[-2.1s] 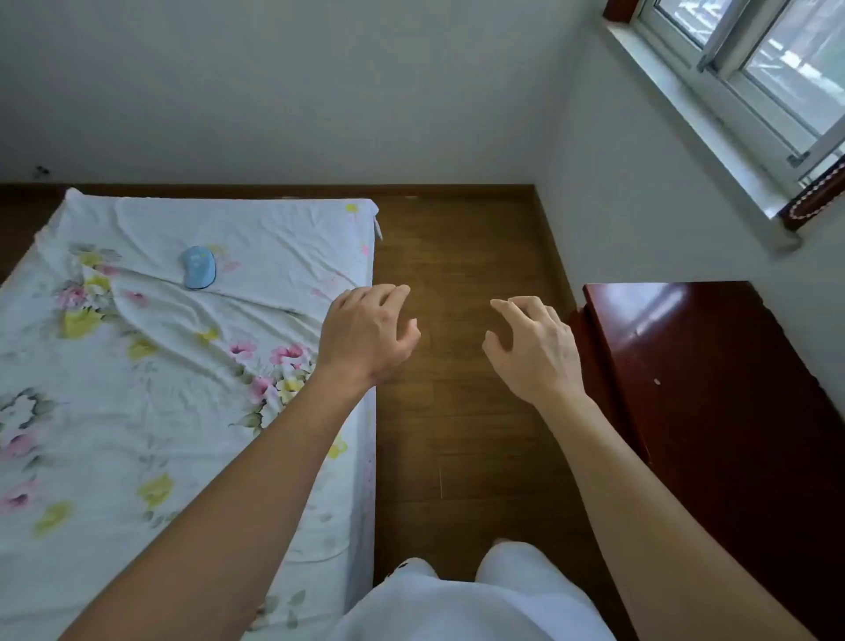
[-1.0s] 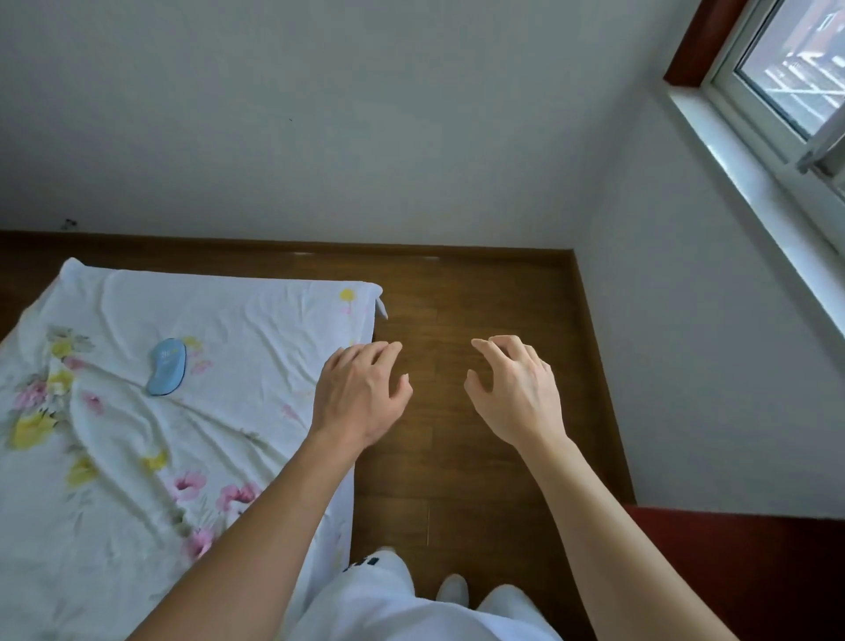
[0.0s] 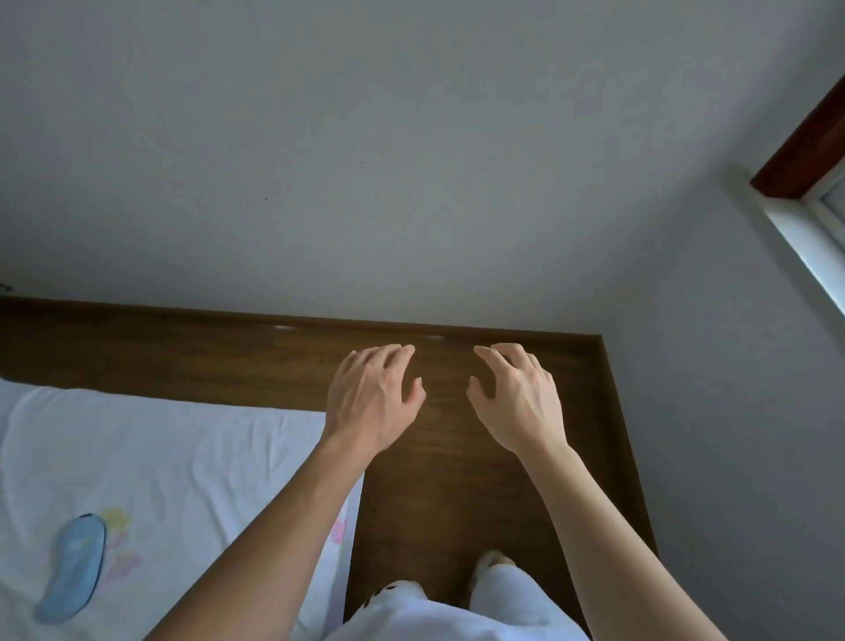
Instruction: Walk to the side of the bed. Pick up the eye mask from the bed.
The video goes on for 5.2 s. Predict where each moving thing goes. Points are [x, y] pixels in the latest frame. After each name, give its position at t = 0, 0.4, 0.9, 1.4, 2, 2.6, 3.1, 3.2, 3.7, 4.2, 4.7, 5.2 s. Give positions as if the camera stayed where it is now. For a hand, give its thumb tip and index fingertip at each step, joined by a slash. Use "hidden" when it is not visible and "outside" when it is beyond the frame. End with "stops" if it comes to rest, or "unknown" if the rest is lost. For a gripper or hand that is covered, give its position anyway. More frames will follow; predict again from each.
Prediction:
light blue eye mask: [75, 568] [75, 568] [75, 568] [75, 568] [75, 568] [75, 568] [75, 568] [75, 568] [75, 568] [52, 578] outside outside
left hand: [416, 379]/[407, 349] [404, 279]/[391, 260] [320, 235]/[299, 229] [192, 256]/[169, 263] [21, 315]/outside outside [32, 490]/[13, 519] [54, 501]/[36, 529] [113, 543]/[81, 567] [68, 565]/[71, 566] outside outside
right hand: [473, 380]/[481, 352] [446, 272]/[448, 257] [352, 214]/[342, 205] [221, 228]/[207, 225] [22, 280]/outside outside outside [0, 488]/outside [97, 518]/[73, 555] [45, 546]/[51, 554] outside outside

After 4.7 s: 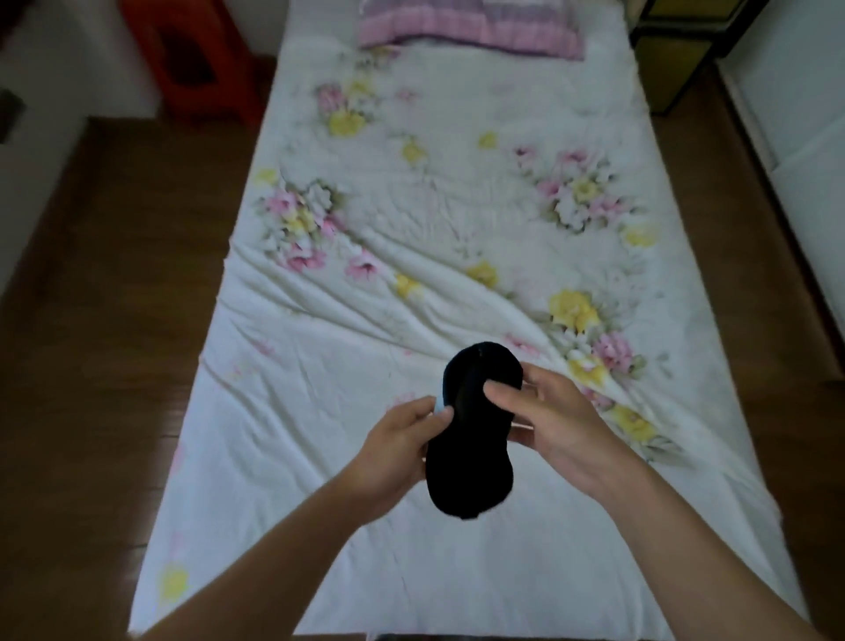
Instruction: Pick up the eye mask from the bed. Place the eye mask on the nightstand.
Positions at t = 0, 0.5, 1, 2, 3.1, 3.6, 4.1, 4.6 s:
light blue eye mask: [474, 430] [512, 470] [478, 561] outside outside hidden hidden outside
left hand: [450, 418]/[461, 431] outside/[546, 573] outside/[532, 602] outside outside unknown
right hand: [483, 389]/[474, 375] [487, 372]/[493, 349] [591, 599]/outside outside/[644, 589] outside unknown

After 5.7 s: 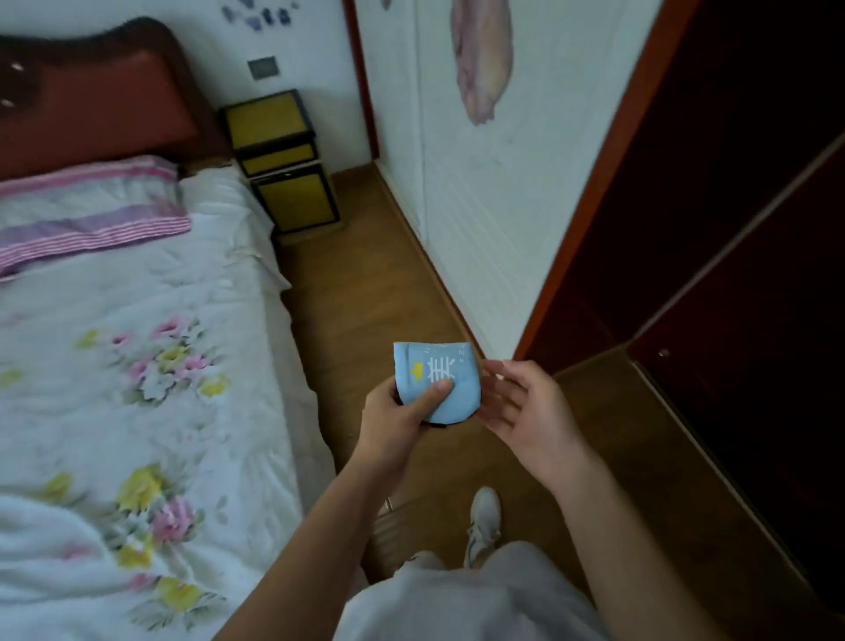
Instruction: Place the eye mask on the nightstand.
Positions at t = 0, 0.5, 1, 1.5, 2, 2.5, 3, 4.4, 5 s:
light blue eye mask: [437, 381] [376, 265] [263, 174] [220, 119] [225, 63] [215, 18] [199, 10] [255, 119] [253, 112]
left hand: [448, 383]/[440, 376] [386, 259]/[379, 266] [269, 164]/[270, 177] [223, 113]/[225, 121] [228, 58]/[228, 65] [215, 9]/[219, 23] [198, 2]/[202, 15] [255, 118]/[253, 121] [256, 117]/[254, 113]
right hand: [502, 368]/[481, 366] [420, 250]/[404, 264] [306, 160]/[299, 173] [257, 109]/[252, 121] [254, 54]/[249, 66] [250, 25]/[245, 35] [231, 9]/[229, 19] [276, 125]/[279, 120] [277, 129]/[281, 122]

